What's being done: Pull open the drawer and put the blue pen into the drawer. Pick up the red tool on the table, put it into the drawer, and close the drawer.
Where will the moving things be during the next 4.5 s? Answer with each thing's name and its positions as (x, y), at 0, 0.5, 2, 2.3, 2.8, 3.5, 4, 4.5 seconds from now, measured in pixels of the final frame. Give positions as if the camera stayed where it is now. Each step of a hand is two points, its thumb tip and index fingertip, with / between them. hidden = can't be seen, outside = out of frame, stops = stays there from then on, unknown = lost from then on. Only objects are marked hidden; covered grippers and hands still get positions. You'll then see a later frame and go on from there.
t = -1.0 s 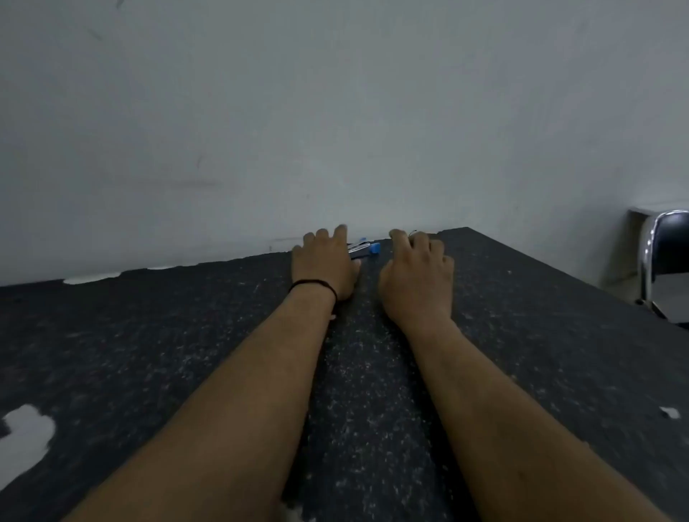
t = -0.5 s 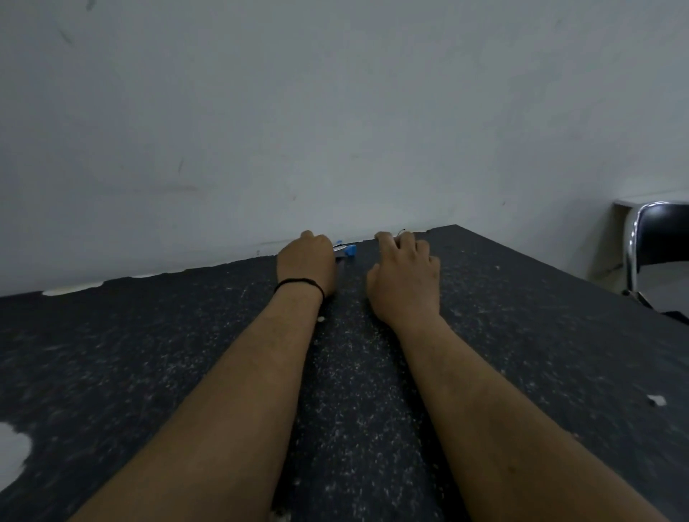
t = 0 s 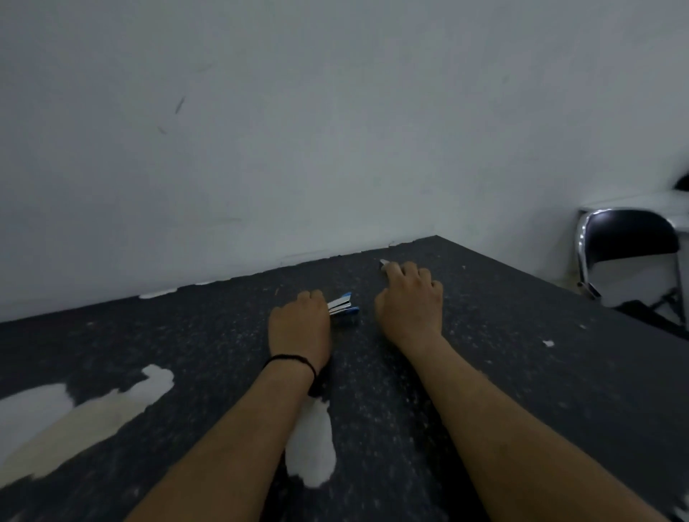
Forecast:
bunch of blue and white pens: (338, 307) (467, 388) (673, 490) (681, 498) outside outside outside outside
red stapler: (385, 265) (398, 273) stops
left hand: (319, 312)/(319, 306) (465, 408)/(459, 385) (674, 505)/(646, 456) (678, 512)/(651, 462) outside outside outside outside
right hand: (387, 290)/(390, 267) (514, 390)/(482, 356) outside outside outside outside outside outside

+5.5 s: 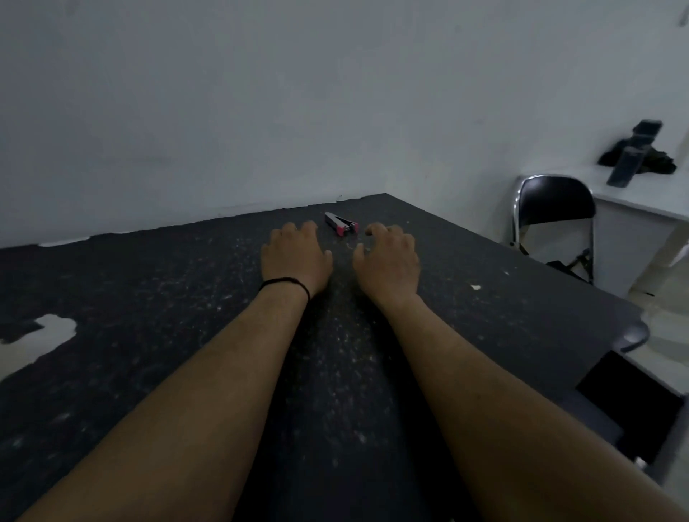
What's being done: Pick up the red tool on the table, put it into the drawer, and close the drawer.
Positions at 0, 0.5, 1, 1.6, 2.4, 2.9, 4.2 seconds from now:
red stapler: (341, 224) (338, 222) (402, 243) outside (588, 443) (598, 486) hidden
black desk drawer: (619, 414) (619, 414) (619, 414) (619, 414) (619, 414) (619, 414) (580, 459)
left hand: (327, 252)/(307, 231) (305, 230)/(304, 232) (353, 281)/(342, 261) (612, 405)/(578, 379) (552, 391)/(543, 358) (600, 496)/(548, 374) (508, 470)/(554, 373)
right hand: (359, 243)/(369, 230) (339, 226)/(356, 224) (384, 246)/(394, 251) (625, 353)/(628, 342) (547, 425)/(564, 412) (666, 481)/(679, 471) (591, 403)/(539, 405)

